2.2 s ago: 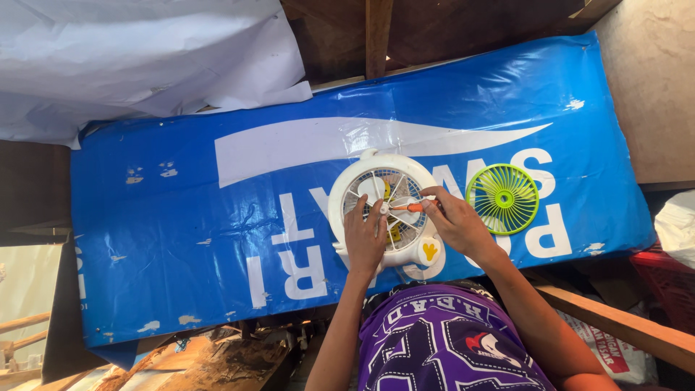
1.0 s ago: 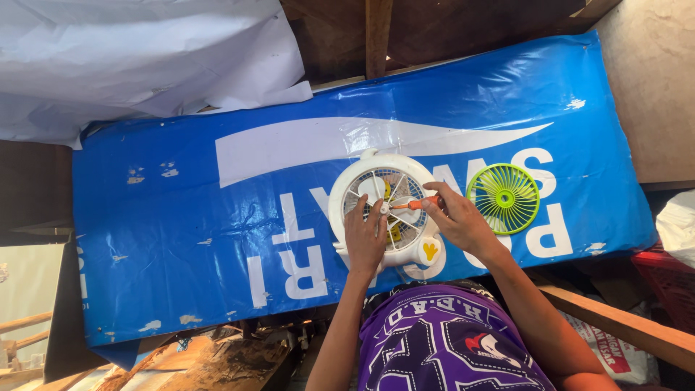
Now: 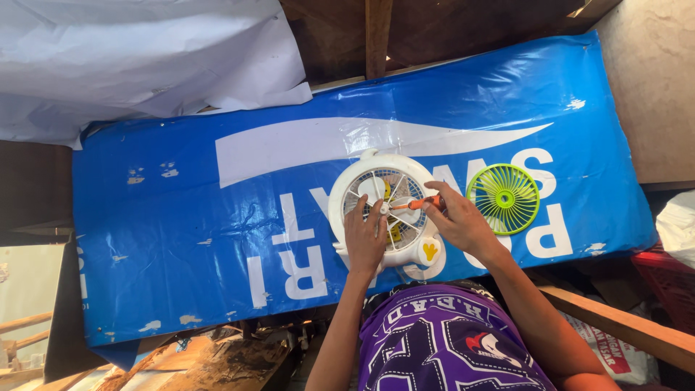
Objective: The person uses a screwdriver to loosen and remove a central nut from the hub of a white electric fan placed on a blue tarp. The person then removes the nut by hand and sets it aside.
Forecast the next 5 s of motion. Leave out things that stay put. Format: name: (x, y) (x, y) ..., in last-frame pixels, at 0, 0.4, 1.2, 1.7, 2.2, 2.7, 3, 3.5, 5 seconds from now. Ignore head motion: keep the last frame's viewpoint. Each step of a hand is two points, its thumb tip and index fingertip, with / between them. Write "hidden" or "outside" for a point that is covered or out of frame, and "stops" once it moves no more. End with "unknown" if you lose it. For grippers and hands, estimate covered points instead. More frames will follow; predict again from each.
orange-handled screwdriver: (418, 203) (418, 204) (418, 204) (419, 204) (419, 204) (419, 204) (419, 205) (421, 209) (463, 238)
right hand: (425, 205)/(427, 189) (425, 205)/(427, 190) (426, 205)/(427, 194) (428, 204)/(429, 186) (427, 206)/(430, 187) (428, 203)/(427, 189) (429, 204)/(428, 190) (432, 208)/(427, 188) (461, 249)/(461, 238)

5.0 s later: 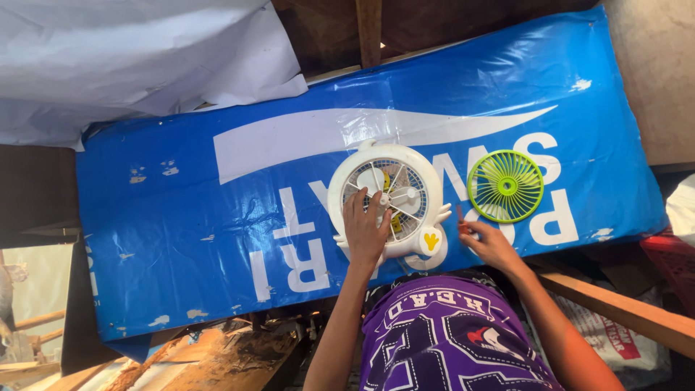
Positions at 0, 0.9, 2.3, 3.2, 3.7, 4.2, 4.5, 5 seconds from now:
orange-handled screwdriver: (464, 226) (412, 200) stops
right hand: (461, 237)/(462, 226) (414, 206)/(419, 191) (423, 204)/(421, 181) (426, 199)/(427, 181) (426, 200)/(425, 179) (420, 200)/(421, 182) (422, 201)/(423, 178) (422, 200)/(422, 186)

